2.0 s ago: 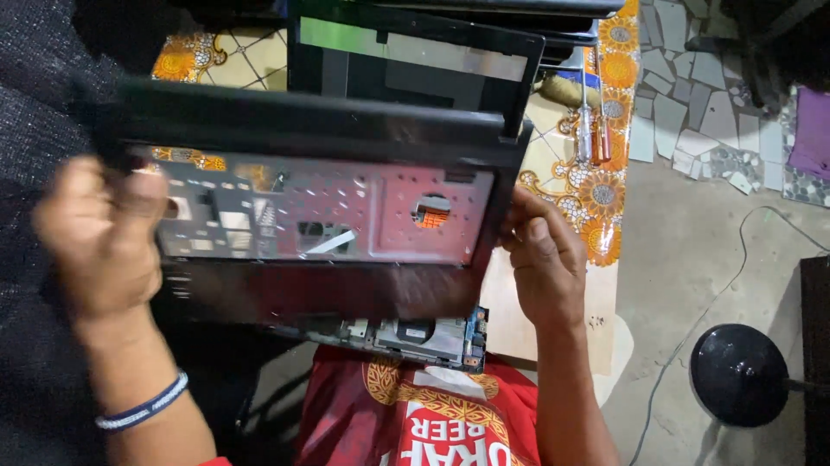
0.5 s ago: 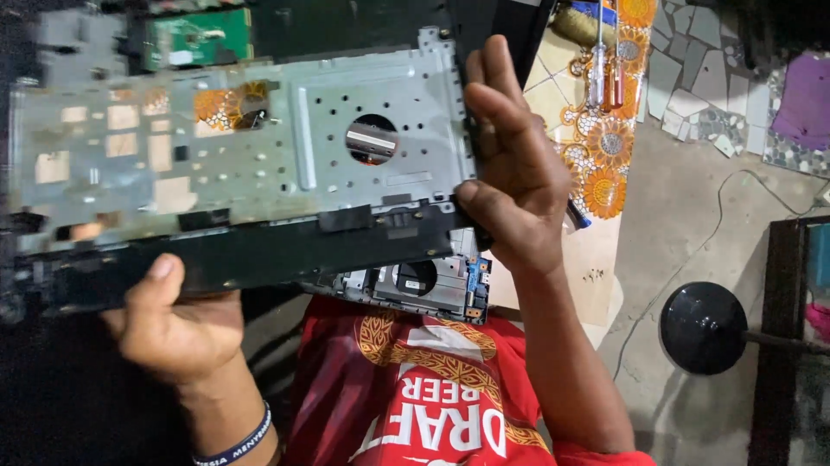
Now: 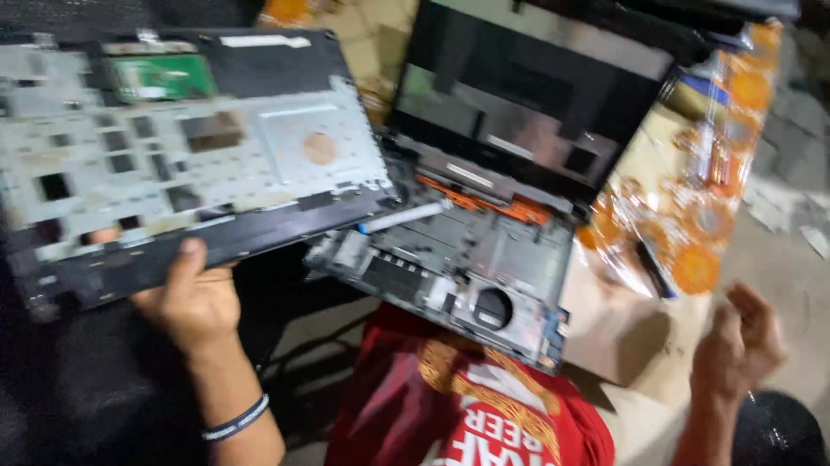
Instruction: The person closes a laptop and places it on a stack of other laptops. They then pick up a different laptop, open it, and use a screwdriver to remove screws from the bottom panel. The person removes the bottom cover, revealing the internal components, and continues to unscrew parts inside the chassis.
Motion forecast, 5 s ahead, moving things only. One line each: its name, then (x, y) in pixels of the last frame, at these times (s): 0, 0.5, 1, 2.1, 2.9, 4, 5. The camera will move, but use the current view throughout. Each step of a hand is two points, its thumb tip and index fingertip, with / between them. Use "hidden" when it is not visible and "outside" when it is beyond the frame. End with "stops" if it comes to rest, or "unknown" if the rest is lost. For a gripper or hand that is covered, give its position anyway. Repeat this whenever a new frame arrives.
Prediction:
black laptop palmrest cover with metal plate: (188, 162) (191, 140) (216, 126) (262, 128) stops
black screwdriver with blue cap: (646, 259) (640, 246) (641, 247) (711, 292) (751, 162) (642, 162) (595, 175)
left hand: (197, 246)/(109, 228) (212, 218)/(128, 205) (256, 167)/(243, 180) (360, 216)/(336, 218) (343, 228)/(343, 229) (352, 231)/(347, 229) (352, 232)/(345, 230)
right hand: (726, 305)/(736, 285) (664, 280)/(682, 268) (656, 284)/(669, 269) (712, 334)/(714, 322) (808, 225)/(821, 234) (640, 171)/(679, 164) (576, 198)/(594, 177)

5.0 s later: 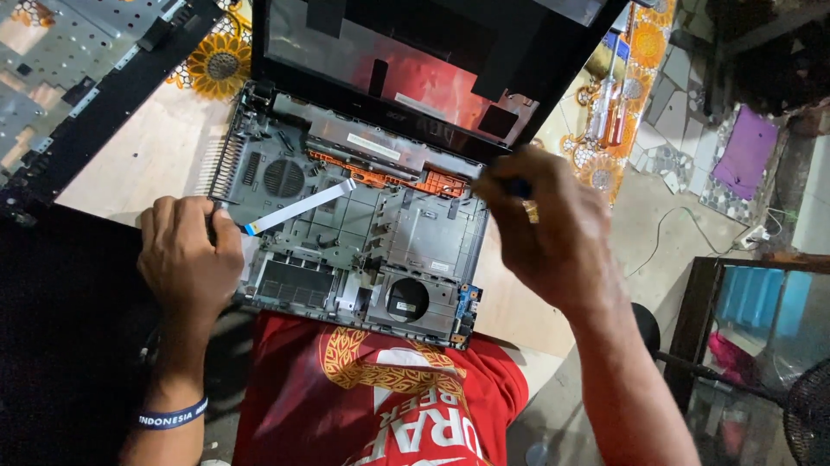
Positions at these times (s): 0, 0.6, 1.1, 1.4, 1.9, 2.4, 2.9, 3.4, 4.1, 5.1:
black screwdriver with blue cap: (506, 189) (517, 149) (509, 161) (496, 160) (571, 161) (547, 245) (521, 245) stops
long screwdriver with red handle: (620, 97) (620, 97) (620, 97) (620, 97) (620, 97) (620, 97) (620, 97) (626, 86) (666, 118) (551, 187)
left hand: (219, 217)/(210, 214) (218, 212)/(208, 210) (226, 216)/(210, 210) (335, 209)/(321, 200) (445, 191)/(463, 167) (450, 191)/(462, 176) (446, 192)/(454, 184) (328, 206)/(338, 199) (265, 183)/(263, 167) (262, 96)/(246, 110)
right hand: (484, 188)/(503, 167) (507, 135)/(578, 158) (532, 140)/(568, 147) (511, 141)/(557, 144) (638, 150)/(622, 164) (542, 276)/(547, 272) (610, 155)/(626, 145) (595, 125)/(623, 114) (631, 177)/(629, 191) (493, 302)/(502, 302)

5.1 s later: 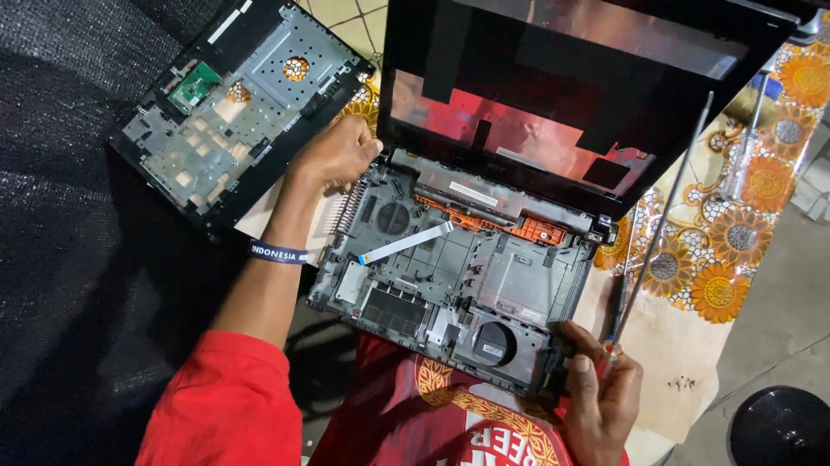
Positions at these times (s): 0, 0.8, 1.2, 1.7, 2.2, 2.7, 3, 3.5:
long screwdriver with red handle: (652, 246) outside (674, 309) (644, 329) (619, 274) (616, 269) (636, 273) outside
left hand: (379, 149)/(366, 162) (379, 136)/(376, 116) (411, 81)/(387, 53) (396, 72)/(387, 76) (391, 57)/(383, 57) (397, 60)/(398, 46) (399, 70)/(401, 48) (462, 171)/(481, 150)
right hand: (582, 360)/(593, 361) (742, 445)/(758, 425) (587, 386)/(595, 376) (561, 376)/(568, 389) (578, 346)/(594, 335) (580, 349)/(593, 335) (593, 357)/(609, 349) outside

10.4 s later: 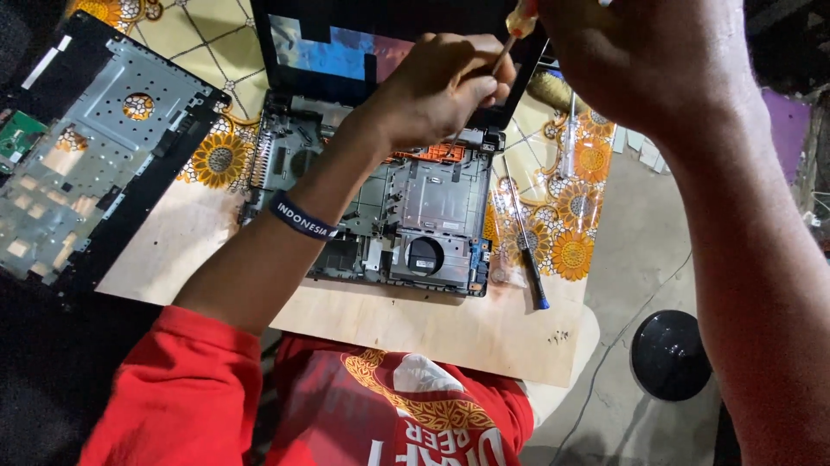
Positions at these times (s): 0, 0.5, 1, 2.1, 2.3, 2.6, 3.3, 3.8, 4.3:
long screwdriver with red handle: (503, 54) (502, 65) (510, 63) (681, 139) (752, 224) (667, 325) (467, 328) (460, 328) (456, 328)
left hand: (499, 85)/(505, 87) (492, 93)/(504, 99) (501, 99)/(508, 91) (483, 177)/(494, 177) (500, 194)/(501, 202) (490, 194)/(499, 196) (429, 142)/(434, 130) (398, 177)/(405, 125) (415, 162)/(418, 119)

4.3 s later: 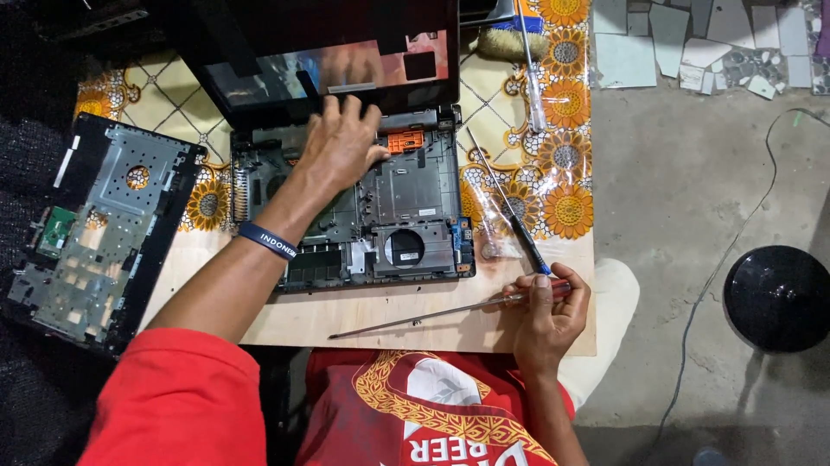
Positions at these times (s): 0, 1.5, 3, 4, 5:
long screwdriver with red handle: (451, 311) (451, 312) (593, 352) (611, 422) (568, 321)
small blue USB circuit board: (460, 239) (460, 239) (460, 239) (460, 239) (452, 218)
left hand: (383, 156)/(373, 114) (382, 144)/(389, 146) (418, 287)/(409, 268) (423, 285)/(410, 253) (435, 221)/(446, 205)
right hand: (544, 278)/(559, 265) (544, 278)/(553, 268) (730, 370)/(735, 366) outside (601, 424)/(592, 420)

